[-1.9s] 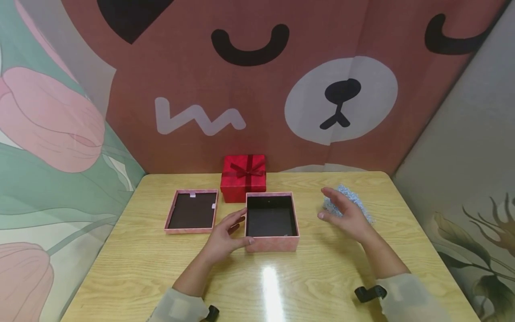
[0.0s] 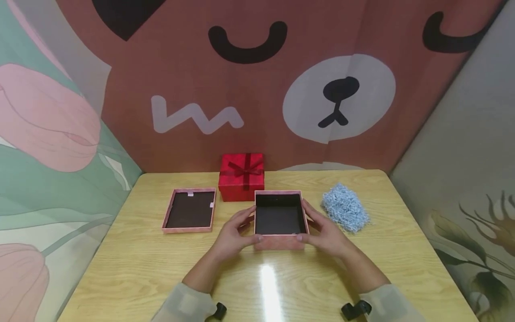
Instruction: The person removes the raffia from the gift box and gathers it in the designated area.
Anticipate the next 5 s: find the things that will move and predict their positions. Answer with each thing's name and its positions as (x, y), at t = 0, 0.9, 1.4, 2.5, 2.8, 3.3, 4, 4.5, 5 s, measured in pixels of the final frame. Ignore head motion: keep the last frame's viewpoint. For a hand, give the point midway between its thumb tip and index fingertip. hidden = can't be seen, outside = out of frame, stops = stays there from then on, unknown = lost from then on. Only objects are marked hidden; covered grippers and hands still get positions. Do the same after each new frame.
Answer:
pink open gift box: (280, 220) (294, 211) (295, 203) (297, 184) (297, 179) stops
left hand: (261, 222) (276, 212) (279, 203) (282, 181) (282, 177) (282, 173) (281, 171) (281, 168) (274, 167)
right hand: (302, 218) (315, 211) (316, 201) (318, 181) (318, 176) (317, 172) (317, 173) (315, 168) (301, 170)

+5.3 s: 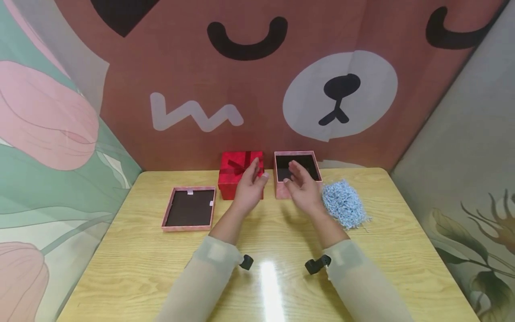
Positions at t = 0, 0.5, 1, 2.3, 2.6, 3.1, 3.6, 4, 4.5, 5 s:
red gift box base: (232, 191) (232, 191) (232, 191) (237, 191) (239, 191) (239, 196) (241, 205) (244, 210) (246, 218) (249, 229)
red lid with ribbon bow: (241, 167) (241, 167) (241, 167) (242, 168) (241, 168) (243, 172) (244, 179) (246, 183) (248, 190) (250, 200)
left hand: (265, 165) (246, 167) (230, 169) (226, 174) (227, 174) (228, 178) (230, 185) (232, 191) (234, 200) (236, 211)
right hand: (291, 170) (275, 175) (265, 177) (260, 174) (260, 175) (262, 178) (264, 185) (267, 190) (270, 199) (274, 209)

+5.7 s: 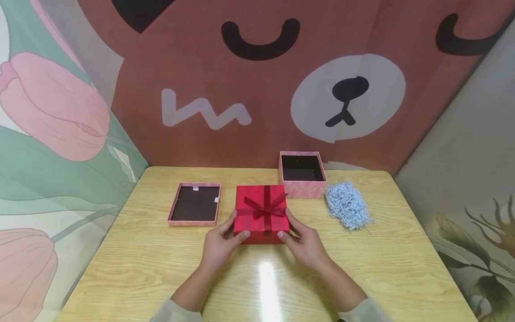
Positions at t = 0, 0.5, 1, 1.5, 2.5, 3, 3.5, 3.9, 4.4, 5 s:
red gift box base: (262, 236) (270, 238) (275, 235) (277, 211) stops
red lid with ribbon bow: (262, 208) (270, 209) (275, 207) (278, 204) (276, 195) (268, 193) (253, 192) (239, 193) (221, 200) (206, 204)
left hand: (245, 222) (251, 223) (257, 220) (260, 217) (257, 208) (247, 206) (230, 209) (217, 211) (203, 214) (184, 221)
right hand: (285, 221) (293, 224) (298, 220) (302, 218) (301, 209) (293, 207) (279, 208) (269, 211) (255, 216) (239, 222)

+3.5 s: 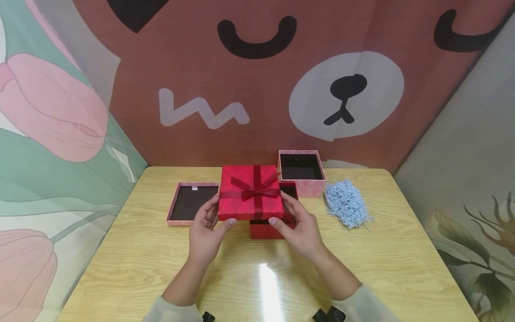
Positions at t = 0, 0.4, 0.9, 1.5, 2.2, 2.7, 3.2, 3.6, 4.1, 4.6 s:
red lid with ribbon bow: (251, 191) (237, 192) (220, 199) (205, 203) (197, 217) (190, 227) (186, 237) (183, 245) (182, 252) (181, 251)
left hand: (228, 208) (215, 211) (201, 214) (182, 220) (171, 232) (162, 242) (160, 252) (161, 260) stops
right hand: (278, 207) (267, 210) (253, 215) (237, 222) (225, 235) (217, 245) (212, 254) (209, 257) (208, 264) (206, 265)

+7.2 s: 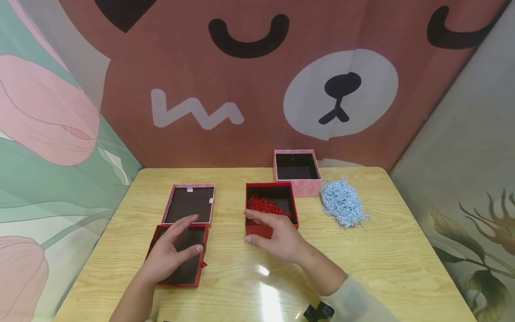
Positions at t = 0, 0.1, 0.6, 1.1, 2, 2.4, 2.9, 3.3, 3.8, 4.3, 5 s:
red raffia bunch: (265, 206) (265, 206) (265, 206) (265, 206) (265, 206) (265, 206) (253, 211) (251, 212) (252, 215) (252, 217) (253, 212)
left hand: (202, 233) (206, 231) (226, 223) (245, 217) (255, 211) stops
right hand: (247, 226) (250, 224) (261, 211) (268, 204) (262, 206) (258, 208) (256, 212) (254, 213) (258, 218) stops

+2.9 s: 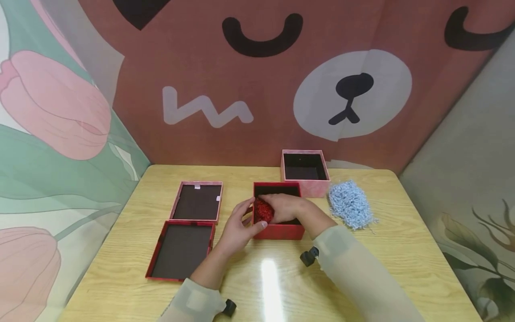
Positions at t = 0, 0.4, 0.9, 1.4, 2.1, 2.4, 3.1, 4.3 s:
red raffia bunch: (266, 210) (263, 211) (264, 214) (265, 216) (267, 212) (273, 211) (285, 206) (323, 221)
right hand: (263, 211) (261, 213) (265, 218) (267, 223) (267, 219) (270, 214) (281, 205) (318, 215)

